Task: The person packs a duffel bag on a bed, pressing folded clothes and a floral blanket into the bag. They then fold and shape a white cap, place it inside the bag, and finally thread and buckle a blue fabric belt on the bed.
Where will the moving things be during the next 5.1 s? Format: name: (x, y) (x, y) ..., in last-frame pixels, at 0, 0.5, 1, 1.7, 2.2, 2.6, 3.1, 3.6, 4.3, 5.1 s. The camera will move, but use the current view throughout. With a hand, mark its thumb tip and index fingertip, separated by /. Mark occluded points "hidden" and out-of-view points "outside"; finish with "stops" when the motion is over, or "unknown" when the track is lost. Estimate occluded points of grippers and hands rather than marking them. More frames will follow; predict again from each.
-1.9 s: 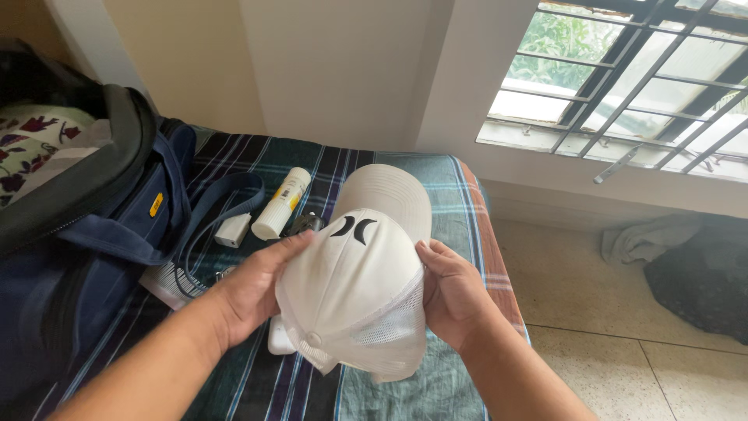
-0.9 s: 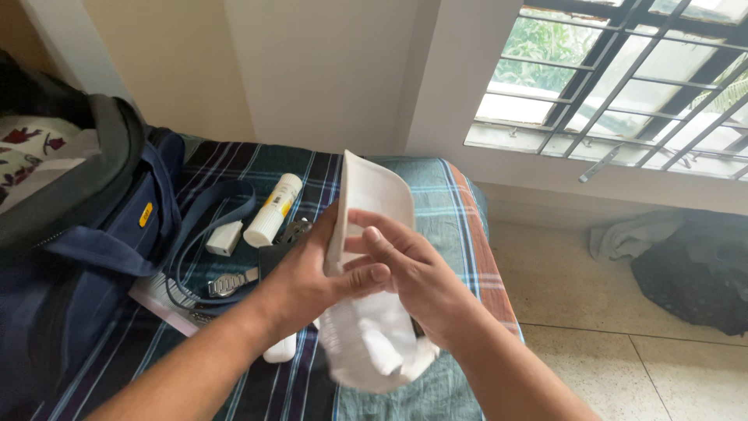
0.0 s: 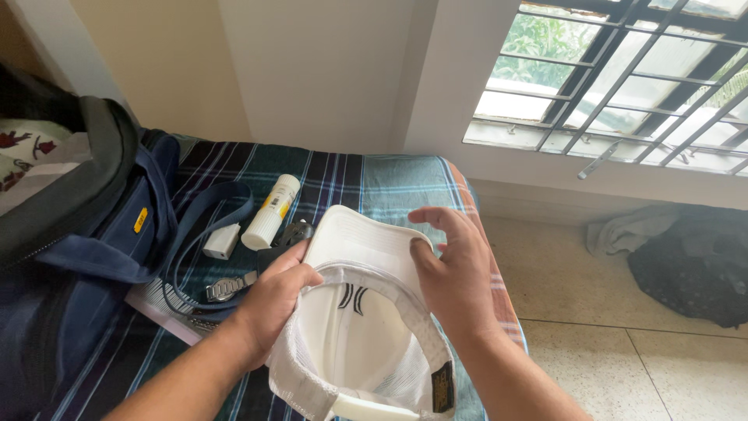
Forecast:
white baseball cap: (362, 316) (369, 293) (359, 298) (377, 280) (334, 305) (325, 313) (311, 326) (332, 340) (370, 327) (404, 282)
left hand: (318, 270)/(341, 248) (331, 250)/(351, 232) (321, 255)/(341, 236) (317, 295)/(325, 279) (293, 261)/(308, 258) (287, 270)/(300, 267) (276, 293)/(285, 283) (289, 329)/(313, 317) (305, 302)/(283, 260) (371, 338)/(363, 310)
right hand: (418, 241)/(414, 218) (401, 253)/(406, 233) (392, 259)/(388, 244) (438, 255)/(435, 227) (424, 287)/(447, 260) (393, 317)/(410, 288) (375, 343)/(388, 302) (391, 329)/(422, 267) (441, 306)/(435, 302) (464, 280)/(459, 285)

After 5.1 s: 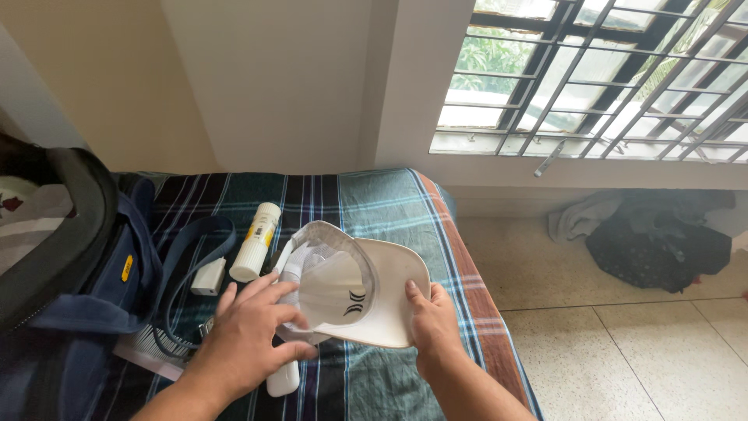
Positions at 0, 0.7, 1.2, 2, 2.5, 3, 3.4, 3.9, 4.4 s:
white baseball cap: (348, 289) (322, 297) (318, 315) (349, 336) (336, 311) (314, 287) (336, 275) (352, 316) (350, 309)
left hand: (311, 347)/(304, 320) (278, 346)/(275, 334) (279, 356)/(272, 343) (313, 352)/(311, 346) (335, 420)/(330, 313) (361, 397)/(337, 292) (314, 334)/(319, 296) (268, 296)/(305, 295) (264, 305)/(294, 298)
right hand: (411, 282)/(408, 288) (390, 296)/(386, 294) (389, 310)/(392, 313) (397, 339)/(406, 308) (391, 290)/(391, 291) (377, 290)/(367, 293) (402, 285)/(397, 285) (414, 286)/(389, 284) (439, 279)/(410, 271)

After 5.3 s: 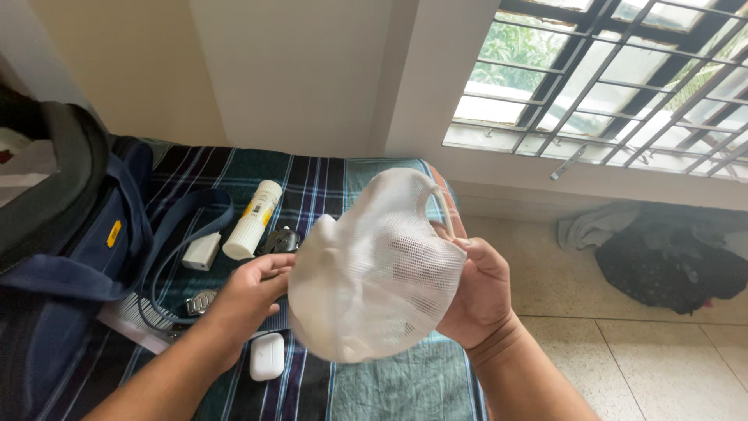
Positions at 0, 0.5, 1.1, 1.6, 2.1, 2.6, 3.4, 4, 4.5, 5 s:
white baseball cap: (372, 269) (394, 257) (352, 279) (331, 281) (360, 292) (354, 279) (363, 296) (355, 323) stops
left hand: (298, 265)/(300, 264) (343, 322)/(332, 251) (290, 252)/(306, 239) (249, 241)/(278, 244) (303, 257)/(277, 239) (361, 278)/(349, 235) (306, 215)/(349, 213) (303, 229)/(319, 239) (308, 243)/(326, 270) (308, 237)/(330, 269)
right hand: (465, 245)/(419, 202) (471, 217)/(416, 178) (383, 265)/(343, 204) (418, 233)/(429, 205) (399, 296)/(389, 246) (386, 309)/(386, 227) (453, 226)/(401, 228) (404, 252)/(375, 257) (414, 237)/(380, 245) (416, 236)/(396, 225)

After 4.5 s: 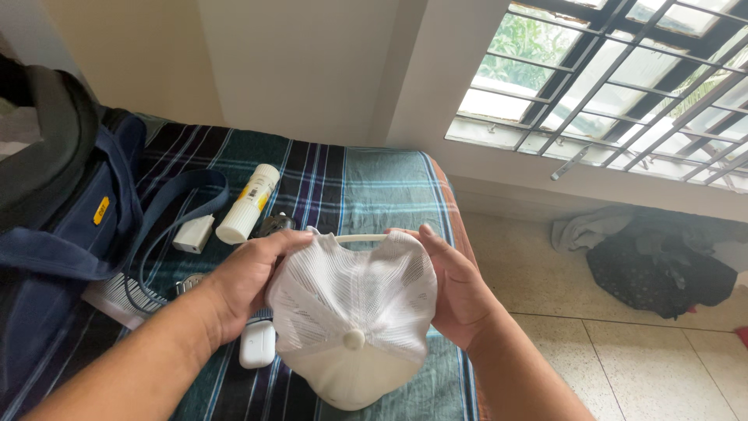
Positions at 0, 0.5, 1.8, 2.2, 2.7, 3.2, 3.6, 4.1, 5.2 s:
white baseball cap: (353, 316) (350, 317) (338, 296) (341, 303) (338, 297) (337, 297) (341, 307) (342, 289) (351, 226)
left hand: (309, 232)/(326, 260) (311, 225)/(331, 259) (286, 205)/(316, 223) (280, 199)/(311, 218) (314, 240)/(316, 222) (310, 220)/(315, 237) (303, 210)/(331, 240) (305, 213)/(310, 216) (322, 241)/(299, 246)
right hand: (420, 229)/(383, 236) (422, 229)/(400, 216) (400, 244)/(388, 233) (425, 225)/(388, 228) (403, 235)/(388, 234) (413, 229)/(392, 238) (410, 230)/(389, 241) (392, 256)/(397, 235) (402, 244)/(399, 245)

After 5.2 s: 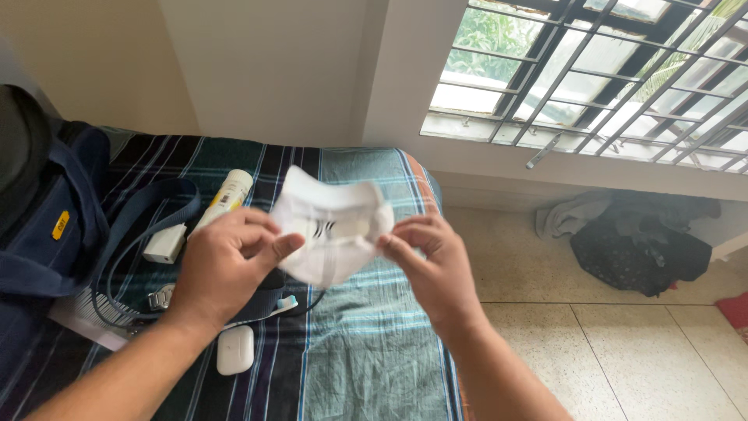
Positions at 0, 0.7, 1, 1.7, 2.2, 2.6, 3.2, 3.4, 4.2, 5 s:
white baseball cap: (331, 227) (322, 265) (318, 263) (320, 278) (340, 297) (332, 294) (335, 283) (338, 285) (332, 283) (324, 287)
left hand: (302, 243)/(280, 250) (279, 286)/(278, 283) (282, 272)/(281, 281) (296, 270)/(271, 274) (294, 283)/(288, 280) (288, 306)/(276, 288) (304, 288)/(281, 244) (332, 349)/(316, 313) (326, 352)/(329, 306) (327, 360)/(316, 345)
right hand: (383, 242)/(380, 242) (367, 286)/(377, 271) (370, 274)/(378, 272) (374, 269)/(374, 258) (377, 287)/(396, 278) (379, 300)/(386, 292) (390, 299)/(399, 282) (396, 302)/(409, 281) (373, 313)/(364, 308) (354, 344)/(359, 332)

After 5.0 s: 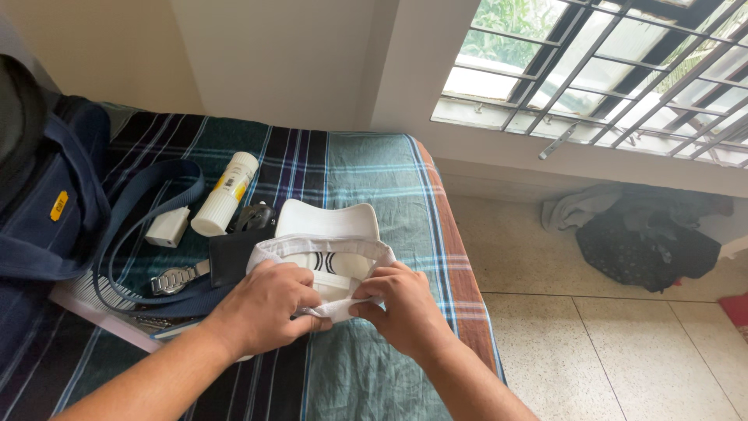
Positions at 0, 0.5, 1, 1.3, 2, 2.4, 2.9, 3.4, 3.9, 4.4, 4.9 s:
white baseball cap: (325, 257) (326, 262) (325, 265) (322, 270) (324, 264) (319, 277) (346, 230) (366, 196) (374, 206) (379, 216) (338, 217)
left hand: (327, 327)/(317, 313) (320, 334)/(314, 314) (290, 326)/(289, 301) (282, 309)/(289, 296) (275, 270)/(245, 234) (288, 274)/(282, 268) (300, 245)/(290, 212) (306, 211)/(307, 178) (332, 223)/(319, 177) (336, 221)/(344, 180) (339, 246)/(334, 208)
right hand: (353, 313)/(358, 302) (350, 318)/(352, 307) (376, 313)/(370, 297) (372, 315)/(363, 303) (378, 284)/(405, 242) (358, 276)/(368, 263) (378, 248)/(400, 230) (407, 216)/(425, 197) (406, 212)/(431, 203) (406, 216)/(426, 201) (382, 226)/(395, 187)

